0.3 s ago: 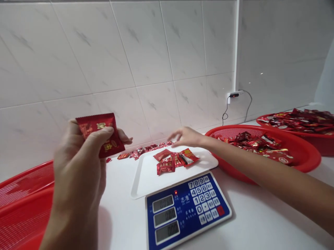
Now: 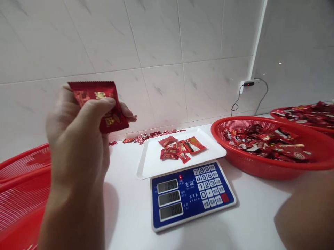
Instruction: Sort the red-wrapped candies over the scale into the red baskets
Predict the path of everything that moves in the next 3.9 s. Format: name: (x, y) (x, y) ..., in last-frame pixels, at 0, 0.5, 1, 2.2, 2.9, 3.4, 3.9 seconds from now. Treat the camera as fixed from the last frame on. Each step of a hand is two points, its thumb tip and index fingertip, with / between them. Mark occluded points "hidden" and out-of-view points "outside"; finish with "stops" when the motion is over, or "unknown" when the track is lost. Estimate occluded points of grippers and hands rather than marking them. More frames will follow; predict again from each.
dark red square packet with gold characters: (99, 106) (122, 109) (160, 103) (217, 113) (207, 119) (196, 129) (181, 123)
small pile of red candy packets: (181, 148) (181, 148) (181, 148) (189, 144) hidden hidden hidden
left hand: (114, 105)/(104, 91) (135, 103)/(123, 100) (168, 108)/(162, 101) (186, 148)/(186, 142) unknown

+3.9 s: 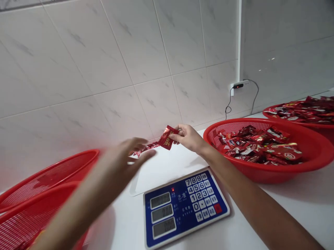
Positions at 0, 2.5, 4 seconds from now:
dark red square packet with gold characters: (168, 138) (174, 157) hidden
handful of red and white candy packets: hidden (187, 127) (167, 138)
right hand: (167, 136)/(170, 135) (182, 135)/(183, 126) (170, 149)/(166, 140)

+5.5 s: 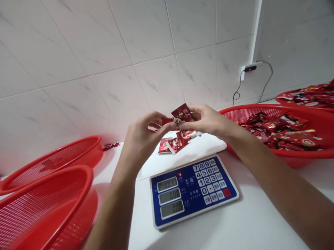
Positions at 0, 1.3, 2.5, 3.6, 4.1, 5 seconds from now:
handful of red and white candy packets: (179, 118) (171, 125) (168, 145) stops
red and yellow candy packet: hidden hidden (285, 124) hidden (185, 145) (184, 141)
left hand: (175, 123)/(171, 124) (172, 127)/(170, 128) (168, 124)/(165, 130) (162, 128)/(164, 134) (168, 130)/(168, 135) (166, 128)/(167, 135)
right hand: (175, 130)/(172, 120) (174, 129)/(168, 126) (276, 134)/(288, 127) unknown

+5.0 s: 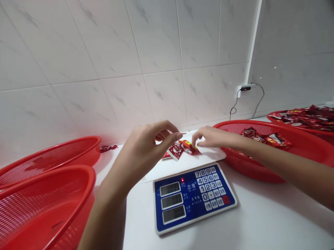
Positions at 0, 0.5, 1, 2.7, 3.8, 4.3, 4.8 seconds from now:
left hand: (181, 133)/(179, 139) (174, 131)/(173, 135) (174, 129)/(173, 133) (190, 131)/(184, 122) unknown

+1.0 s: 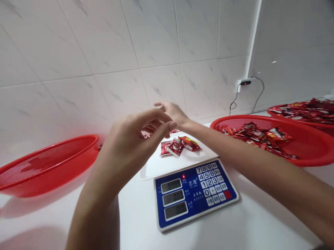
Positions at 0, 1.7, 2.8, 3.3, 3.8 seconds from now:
left hand: (175, 125)/(173, 129) (191, 127)/(184, 118) unknown

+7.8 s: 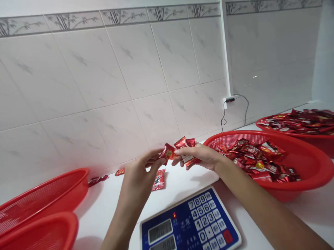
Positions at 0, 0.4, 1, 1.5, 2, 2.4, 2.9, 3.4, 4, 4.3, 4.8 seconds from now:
small red and white candy: (168, 152) (172, 159) (175, 164) (180, 169) (182, 184) (170, 161) (169, 173) stops
small orange-red candy: hidden hidden hidden hidden hidden (176, 154) (169, 158) (170, 158) (174, 180) stops
dark red packet with white band: (184, 149) (184, 149) (188, 147) (194, 150) (200, 156) (189, 146) (186, 148) (186, 150) (181, 152) (174, 152) (157, 150)
small dark red candy with gold print: (191, 144) (192, 144) hidden hidden hidden hidden (194, 144) (193, 146) (191, 156) (185, 149) (185, 151)
left hand: (165, 157)/(166, 152) (159, 159)/(167, 162) (161, 165)/(169, 171) (163, 170)/(170, 178) (161, 192)/(175, 182) (160, 159)/(164, 167) (168, 153)/(173, 157) (165, 156)/(158, 157) (171, 161)/(167, 159) (181, 163)/(183, 154) (162, 151)/(161, 154)
right hand: (173, 155)/(173, 157) (171, 153)/(172, 160) (170, 163)/(173, 166) (183, 172)/(184, 166) (191, 188)/(190, 175) (177, 160)/(176, 159) (176, 161)/(174, 160) (175, 159)/(180, 160) (171, 149)/(177, 155) (170, 154)/(176, 163) (178, 135)/(170, 153)

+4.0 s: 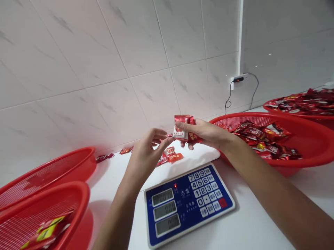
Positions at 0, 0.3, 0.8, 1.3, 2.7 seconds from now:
dark red packet with white band: (182, 128) (175, 128) (156, 125) (167, 135) (160, 156)
small dark red candy with gold print: (193, 132) (187, 124) (186, 127) (184, 124) (181, 143)
left hand: (172, 137)/(168, 136) (182, 138)/(184, 131) (161, 126)/(161, 130) (155, 132)/(163, 139) (156, 162)/(160, 165)
right hand: (171, 124)/(177, 131) (170, 127)/(177, 139) (179, 112)/(171, 130) (171, 135)/(179, 126) (186, 136)/(183, 128)

